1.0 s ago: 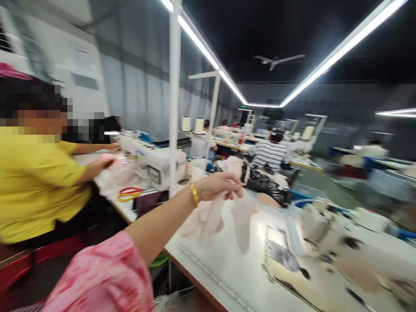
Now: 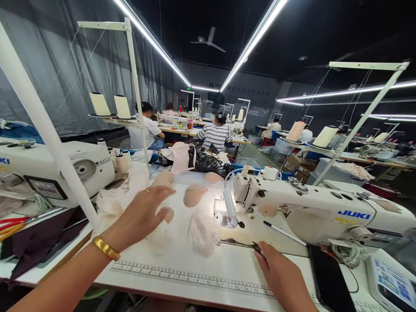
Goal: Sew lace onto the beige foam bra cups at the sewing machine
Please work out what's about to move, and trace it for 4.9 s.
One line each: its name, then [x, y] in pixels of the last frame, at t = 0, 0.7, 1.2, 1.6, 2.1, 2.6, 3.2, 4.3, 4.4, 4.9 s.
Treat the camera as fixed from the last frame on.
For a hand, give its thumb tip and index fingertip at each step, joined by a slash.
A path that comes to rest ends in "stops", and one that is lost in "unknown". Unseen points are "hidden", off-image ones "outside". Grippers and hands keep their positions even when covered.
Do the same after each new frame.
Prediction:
cream lace piece: [203, 231] [219, 278] [215, 265] [211, 260] [214, 260] [212, 260] [214, 260] [216, 247] [218, 220] [210, 228]
beige foam cup piece: [166, 214] [166, 214] [166, 214] [164, 220] [207, 220] [196, 208] [196, 208] hidden hidden hidden
beige foam cup piece: hidden hidden hidden hidden hidden [164, 241] [179, 200] [211, 238] [215, 218] [213, 228]
small thread snips: [255, 248] [264, 247] [264, 247] [264, 247] [264, 247] [264, 247] [264, 247] hidden hidden hidden
left hand: [167, 212]/[178, 198] [219, 240]/[211, 240] [211, 235]/[202, 232] [170, 210]/[175, 209] [198, 214]/[192, 213] [184, 200]/[178, 194] [165, 203]/[172, 203] [216, 229]/[213, 226] [209, 218]/[206, 218] [211, 232]/[213, 237]
right hand: [256, 249]/[255, 245] [226, 244]/[223, 248] [226, 229]/[226, 240] [223, 231]/[224, 243] [229, 226]/[226, 237] [232, 226]/[224, 234] [229, 229]/[223, 239] [232, 229]/[228, 233] [236, 226]/[228, 226] [233, 230]/[222, 234]

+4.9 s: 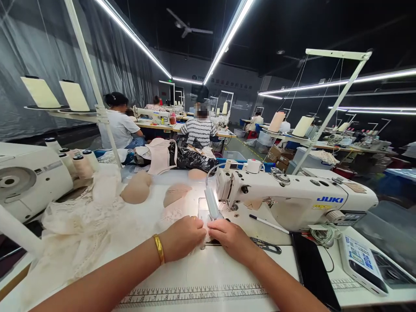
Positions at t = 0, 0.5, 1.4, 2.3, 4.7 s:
cream lace piece: [192, 234] [178, 216] [178, 214] [211, 216] [178, 251]
beige foam cup piece: [197, 232] [173, 223] [183, 219] hidden [199, 269]
left hand: [194, 237]/[196, 244] [204, 235]/[202, 242] [210, 226]/[204, 235] unknown
right hand: [217, 233]/[206, 238] [224, 238]/[213, 242] [224, 232]/[216, 233] [219, 225]/[221, 226] [214, 280]/[226, 235]

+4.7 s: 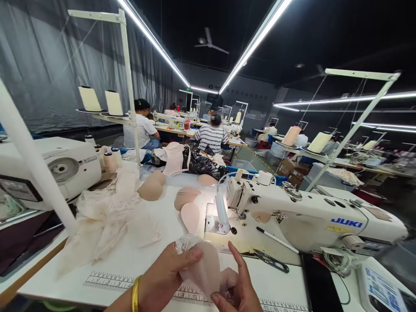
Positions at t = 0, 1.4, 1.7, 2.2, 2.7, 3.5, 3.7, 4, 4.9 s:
cream lace piece: [188, 247] [218, 264] [218, 260] [217, 247] [219, 245] [226, 239] [225, 236] [214, 225] [211, 212]
beige foam cup piece: [205, 269] [220, 241] [220, 238] [221, 230] [221, 231] [218, 224] [217, 221] [214, 219] [222, 237]
left hand: [205, 254]/[212, 255] [208, 249]/[211, 255] [206, 244]/[212, 251] [204, 237]/[209, 243] [211, 232]/[215, 237] [221, 228]/[221, 233] [216, 234]/[216, 235] [216, 238]/[218, 234] [212, 236]/[217, 243]
right hand: [219, 281]/[232, 241] [234, 234]/[226, 238] [235, 234]/[226, 237] [230, 243]/[223, 250] [235, 241]/[226, 245] [240, 229]/[232, 225] [240, 231]/[232, 226] [225, 242]/[220, 227] [235, 235]/[229, 238]

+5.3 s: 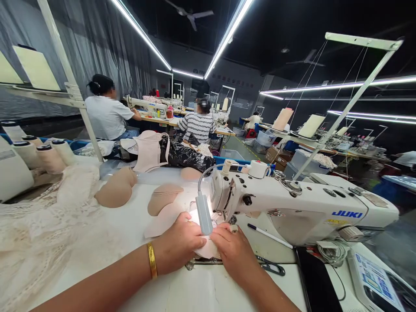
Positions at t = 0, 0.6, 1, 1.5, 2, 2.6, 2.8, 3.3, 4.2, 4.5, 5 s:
cream lace piece: [190, 212] [189, 208] [189, 208] [189, 207] [189, 213] [185, 203] [184, 204] [180, 211] stops
beige foam cup piece: [207, 247] [207, 244] [206, 244] [207, 244] [200, 234] [196, 214] [194, 211] [193, 220] stops
cream lace piece: hidden hidden hidden hidden hidden hidden hidden [84, 281] outside outside outside
left hand: [189, 243]/[195, 250] [193, 238]/[193, 247] [188, 241]/[195, 245] [195, 240]/[196, 247] [196, 252]/[198, 262] [197, 230]/[198, 239] [191, 241]/[190, 248] [72, 300]/[89, 305] [158, 299]/[143, 311] [161, 302]/[151, 289] [154, 245]/[168, 229]
right hand: [225, 238]/[212, 242] [227, 243]/[212, 240] [229, 235]/[218, 228] [229, 232]/[221, 228] [224, 249]/[216, 258] [223, 243]/[211, 241] [223, 241]/[211, 240] [211, 257]/[203, 259] [186, 280]/[193, 291] [192, 270]/[194, 283] [198, 245]/[200, 257]

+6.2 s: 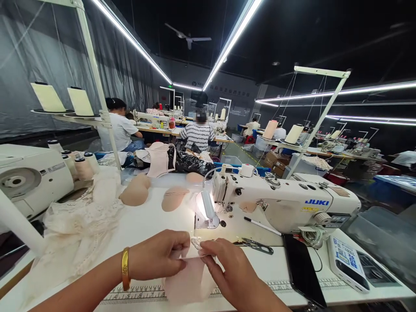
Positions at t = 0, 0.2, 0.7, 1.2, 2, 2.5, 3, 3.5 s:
beige foam cup piece: [187, 279] [187, 217] [199, 223] [203, 230] [205, 233] [205, 228] [203, 220] [204, 213]
cream lace piece: [192, 264] [188, 209] [192, 214] [191, 218] [202, 234] [204, 233] [203, 231] [200, 206]
left hand: [179, 261]/[177, 255] [173, 223]/[173, 235] [193, 236]/[197, 242] [202, 233]/[200, 240] [207, 227]/[206, 229] [207, 223]/[205, 227] [207, 222]/[208, 226] [204, 219]/[204, 224]
right hand: [209, 256]/[202, 246] [206, 233]/[199, 230] [216, 232]/[210, 240] [223, 235]/[212, 240] [222, 233]/[211, 233] stops

